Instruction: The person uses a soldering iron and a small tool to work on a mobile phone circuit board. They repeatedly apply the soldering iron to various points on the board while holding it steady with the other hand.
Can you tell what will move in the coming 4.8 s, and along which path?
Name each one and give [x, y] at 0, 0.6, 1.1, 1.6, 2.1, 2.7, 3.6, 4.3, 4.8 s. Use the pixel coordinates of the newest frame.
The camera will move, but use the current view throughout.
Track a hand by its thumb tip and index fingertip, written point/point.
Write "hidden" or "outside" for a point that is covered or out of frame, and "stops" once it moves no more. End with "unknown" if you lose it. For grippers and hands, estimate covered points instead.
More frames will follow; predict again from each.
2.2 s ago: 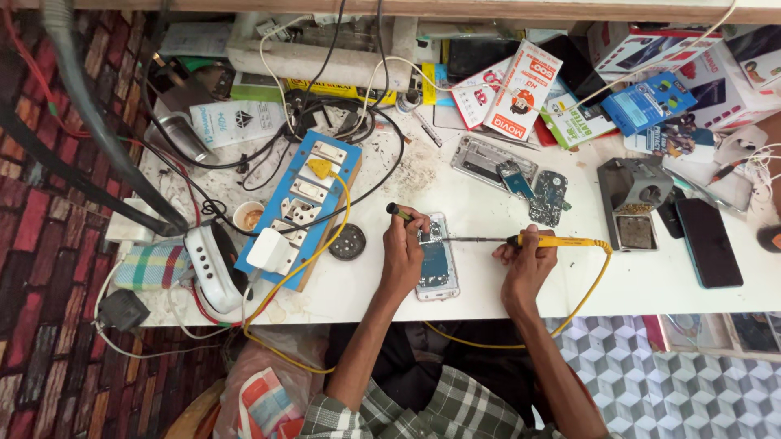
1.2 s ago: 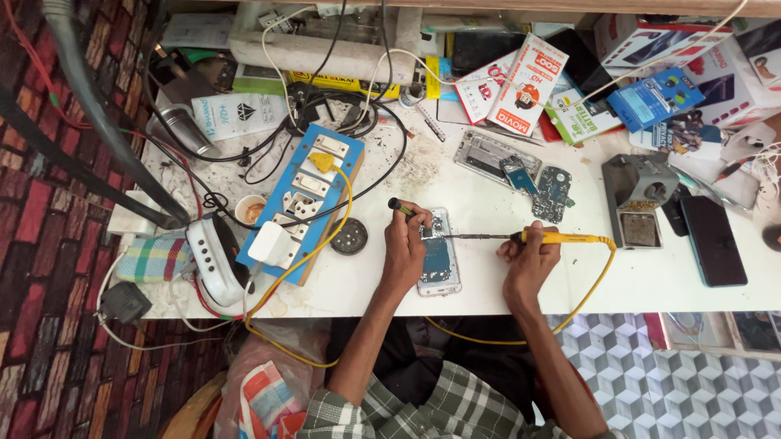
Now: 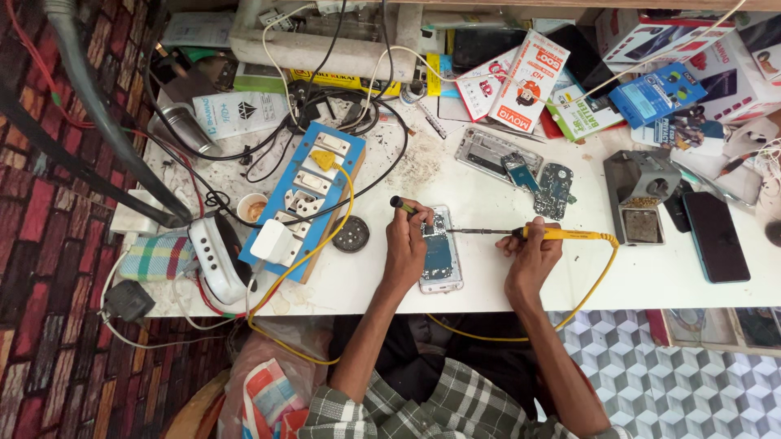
yellow soldering iron: [528, 233] [529, 233] [569, 226] [577, 230] [577, 227] [577, 225] [578, 228] [578, 229] [571, 232]
small green and black screwdriver: [409, 210] [409, 210] [433, 237] [431, 198] [409, 222] [453, 220] [386, 197] [436, 215] [416, 192]
opened white phone with exposed circuit board: [438, 250] [439, 248] [454, 249] [464, 256] [425, 231] [425, 223] [439, 229] [442, 240] [442, 244]
left hand: [417, 215]/[423, 213] [419, 211]/[423, 214] [440, 234]/[450, 234] [439, 199]/[446, 201] [417, 220]/[427, 219] [461, 223]/[470, 227] [397, 201]/[396, 194] [450, 249]/[430, 204] [434, 211]/[420, 198]
right hand: [541, 219]/[532, 232] [541, 219]/[533, 231] [592, 218]/[577, 225] [598, 217]/[583, 226] [598, 215]/[582, 222] [598, 214]/[582, 224] [596, 219]/[581, 230] [595, 220]/[578, 229] [590, 225]/[572, 230]

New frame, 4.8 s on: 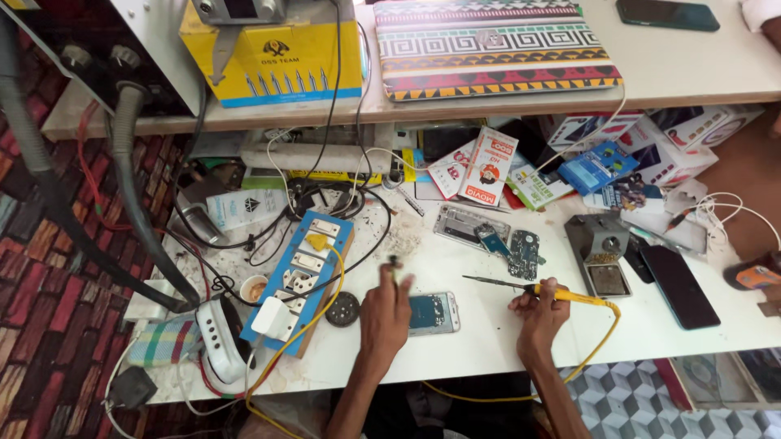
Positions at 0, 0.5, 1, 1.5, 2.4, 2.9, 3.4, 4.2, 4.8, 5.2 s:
yellow soldering iron: [539, 290] [523, 298] [518, 291] [523, 284] [515, 297] [510, 299] [510, 299] [509, 300] [511, 307] [509, 309]
small green and black screwdriver: [394, 268] [394, 277] [406, 281] [392, 274] [403, 279] [404, 282] [399, 280] [402, 287] stops
left hand: [412, 284]/[399, 273] [408, 275]/[409, 272] [418, 280]/[419, 288] [407, 274]/[406, 266] [417, 281]/[418, 278] [420, 287]/[411, 269] [415, 284]/[398, 264] [413, 291]/[397, 271] [411, 292]/[394, 274] [409, 292]/[388, 271]
right hand: [553, 282]/[540, 289] [532, 286]/[523, 292] [523, 281]/[518, 288] [529, 282]/[521, 279] [524, 285]/[512, 291] [516, 286]/[508, 296] [514, 285]/[507, 297] [515, 285]/[509, 300] [515, 292]/[508, 303] [513, 294]/[507, 308]

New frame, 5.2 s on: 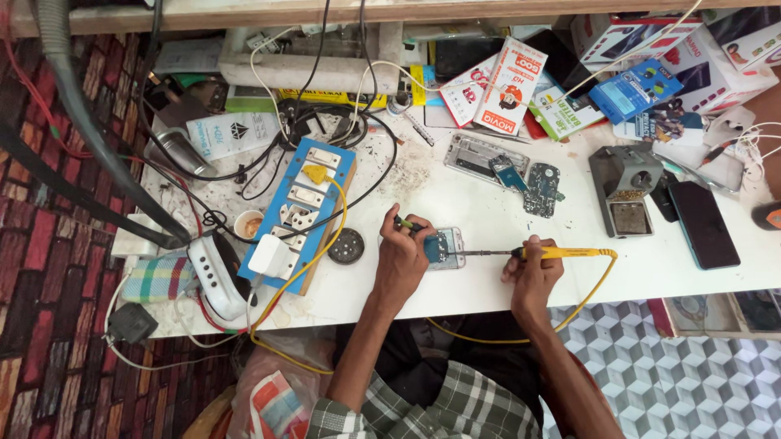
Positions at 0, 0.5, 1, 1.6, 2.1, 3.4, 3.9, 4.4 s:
left hand: [421, 231]/[400, 208] [422, 231]/[398, 207] [423, 232]/[400, 211] [422, 234]/[401, 214] [423, 231]/[400, 212] [426, 229]/[411, 207] [423, 237]/[433, 234] [420, 238]/[426, 239]
right hand: [534, 237]/[526, 251] [531, 239]/[522, 252] [527, 239]/[520, 254] [531, 238]/[526, 255] [537, 239]/[531, 254] [531, 240]/[521, 254] [530, 239]/[521, 256] [551, 236]/[538, 244]

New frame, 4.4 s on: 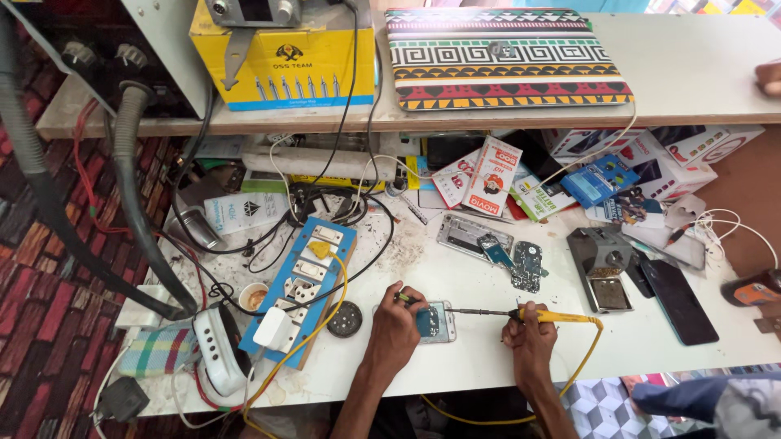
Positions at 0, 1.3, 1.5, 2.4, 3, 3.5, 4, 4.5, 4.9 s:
yellow soldering iron: [524, 315] [522, 318] [530, 314] [508, 319] [502, 317] stops
small green and black screwdriver: [406, 299] [397, 296] [396, 296] [396, 298] [397, 298] [392, 298] stops
left hand: [410, 309]/[416, 310] [406, 301]/[392, 281] [406, 300]/[390, 276] [408, 301]/[388, 283] [408, 300]/[388, 288] [405, 298]/[386, 290] [404, 300]/[388, 294] stops
right hand: [532, 304]/[521, 312] [527, 303]/[519, 317] [533, 306]/[527, 310] [512, 307]/[505, 315] [504, 307]/[499, 315] [507, 306]/[500, 316] [501, 307]/[497, 318] stops

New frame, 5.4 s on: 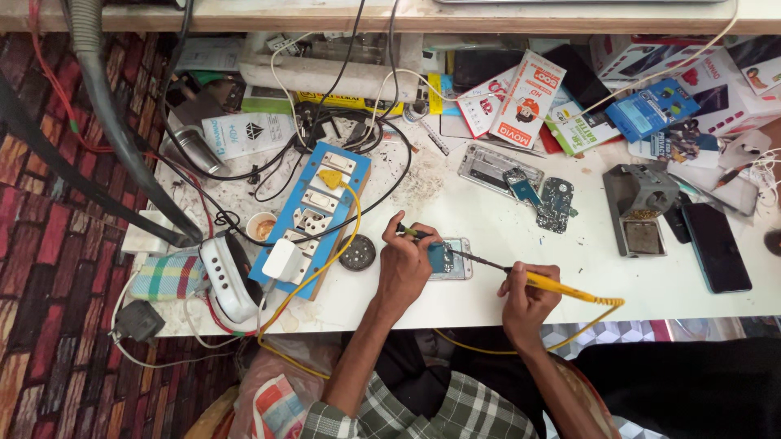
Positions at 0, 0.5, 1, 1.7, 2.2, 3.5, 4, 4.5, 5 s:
yellow soldering iron: [522, 276] [530, 264] [527, 263] [527, 266] [525, 266] [530, 262] stops
right hand: [519, 264]/[521, 269] [535, 252]/[530, 260] [533, 251]/[529, 260] [525, 256]/[526, 261] [522, 254]/[525, 261] [535, 250]/[530, 261] [535, 249]/[532, 259] [544, 252]/[539, 267] [541, 249]/[536, 263]

